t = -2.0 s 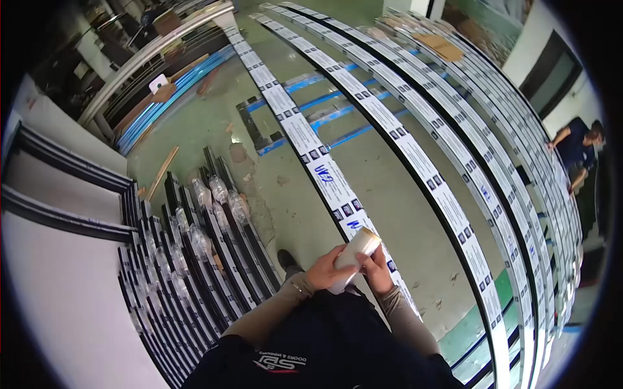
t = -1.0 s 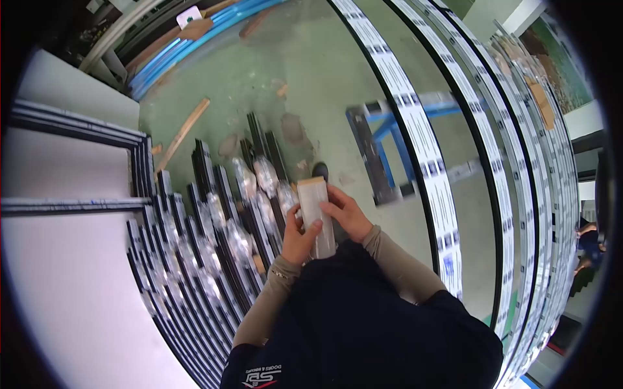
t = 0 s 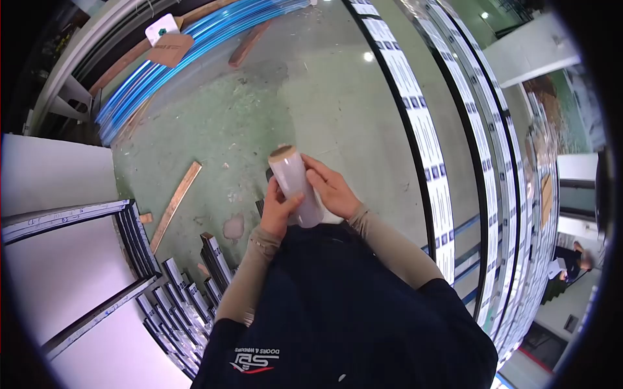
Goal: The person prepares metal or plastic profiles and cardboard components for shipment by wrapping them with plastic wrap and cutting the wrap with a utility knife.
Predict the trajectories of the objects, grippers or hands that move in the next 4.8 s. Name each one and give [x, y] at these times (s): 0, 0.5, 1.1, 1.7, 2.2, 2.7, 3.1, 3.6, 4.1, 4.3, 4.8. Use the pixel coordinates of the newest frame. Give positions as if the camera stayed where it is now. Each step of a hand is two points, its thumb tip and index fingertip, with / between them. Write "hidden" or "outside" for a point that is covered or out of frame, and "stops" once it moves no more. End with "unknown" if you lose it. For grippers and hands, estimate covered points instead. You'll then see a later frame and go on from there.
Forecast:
roll of clear plastic wrap: [296, 186] [234, 48] outside outside outside outside outside outside outside stops
left hand: [299, 192]/[287, 171] [228, 41]/[234, 45] outside outside outside outside outside outside outside stops
right hand: [309, 174]/[303, 157] [257, 46]/[257, 47] outside outside outside outside outside outside outside outside outside

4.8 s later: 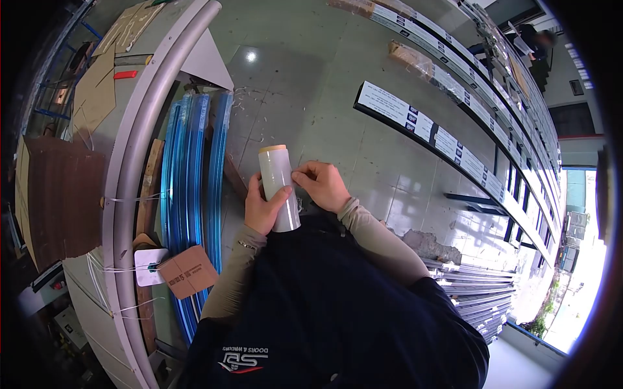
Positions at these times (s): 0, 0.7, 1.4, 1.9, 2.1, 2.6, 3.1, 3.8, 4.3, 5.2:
roll of clear plastic wrap: [279, 188] [284, 188] [333, 172] [365, 185] [381, 182] [483, 156] [472, 155] stops
printed brown cardboard sheet: [21, 194] [21, 194] [21, 194] [18, 189] [18, 165] hidden [392, 73] [424, 110] [388, 111] [382, 105]
left hand: [288, 188]/[270, 173] [285, 191]/[283, 177] [94, 172]/[63, 167] [28, 207]/[25, 204] unknown
right hand: [297, 174]/[299, 174] [310, 154]/[312, 156] [326, 172]/[323, 153] [364, 181]/[367, 172] [380, 181]/[388, 169] [478, 149]/[490, 155] [470, 157]/[488, 164] [438, 152]/[438, 139] [395, 158]/[400, 170] [387, 151]/[392, 157]

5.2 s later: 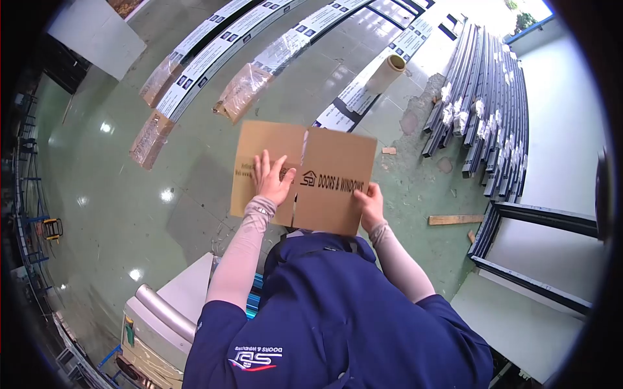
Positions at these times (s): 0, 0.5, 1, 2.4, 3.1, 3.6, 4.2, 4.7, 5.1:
printed brown cardboard sheet: [304, 177] [313, 178] [310, 190] [297, 165] [296, 166] [294, 167] [292, 168] [291, 168] [302, 166]
left hand: [296, 176]/[281, 154] [309, 191]/[305, 160] [284, 184]/[263, 170] [289, 171]/[271, 172] [291, 172]/[278, 167] [288, 170]/[255, 169] [281, 172]/[251, 173] [294, 178]/[291, 156] [316, 184]/[290, 150]
right hand: [354, 190]/[359, 183] [353, 203]/[360, 194] [357, 192]/[352, 174] [299, 194]/[307, 155] [297, 195]/[306, 154] unknown

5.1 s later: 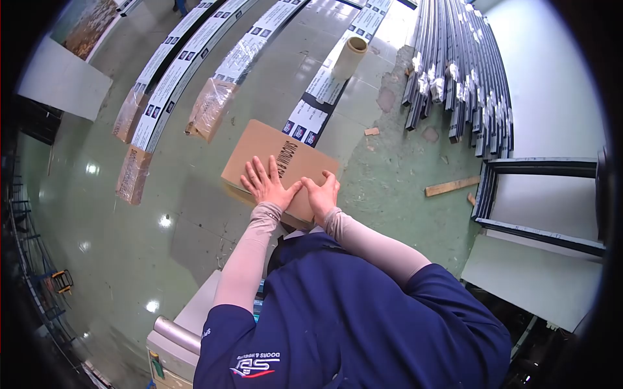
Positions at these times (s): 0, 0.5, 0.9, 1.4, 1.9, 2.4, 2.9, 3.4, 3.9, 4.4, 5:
left hand: [301, 184]/[267, 156] [297, 186]/[270, 149] [296, 185]/[268, 146] [287, 177]/[277, 166] [284, 167]/[282, 165] [283, 165]/[285, 167] [253, 164]/[248, 169] [244, 179]/[270, 176] [244, 177]/[268, 172] [236, 177]/[267, 173] [251, 180]/[258, 178]
right hand: [302, 178]/[325, 173] [285, 155]/[299, 164] [283, 157]/[286, 158] [286, 158]/[287, 158] [287, 158]/[290, 159] [295, 156]/[290, 154] [293, 157]/[289, 155] [292, 159]/[286, 160] stops

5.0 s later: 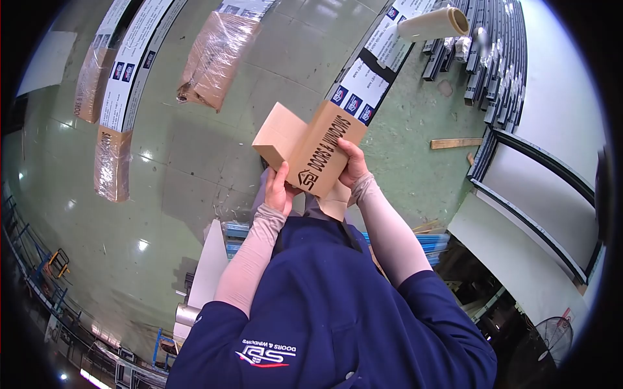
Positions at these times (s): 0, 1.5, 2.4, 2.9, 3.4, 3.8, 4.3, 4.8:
left hand: [283, 163]/[287, 154] [272, 162]/[284, 156] [285, 158]/[289, 151] [282, 157]/[283, 146] [287, 161]/[292, 143] [297, 153]/[295, 138] [321, 157]/[315, 142] [312, 128]/[310, 115]
right hand: [340, 139]/[327, 134] [340, 140]/[327, 133] [339, 141]/[327, 133] [340, 141]/[328, 132] [339, 140]/[327, 132] [340, 140]/[327, 132] [340, 140]/[329, 132] [343, 140]/[338, 126]

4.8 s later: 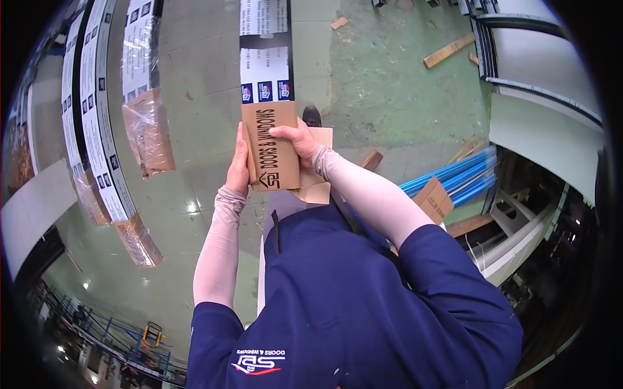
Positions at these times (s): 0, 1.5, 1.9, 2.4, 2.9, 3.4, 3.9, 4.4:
left hand: [240, 139]/[243, 124] [241, 138]/[241, 121] [261, 139]/[265, 135] stops
right hand: [272, 130]/[270, 117] [274, 130]/[271, 115] [273, 130]/[272, 115] [320, 211]/[334, 179] [306, 186]/[306, 179] [307, 191]/[302, 178] [295, 187]/[297, 164] [303, 180]/[305, 161]

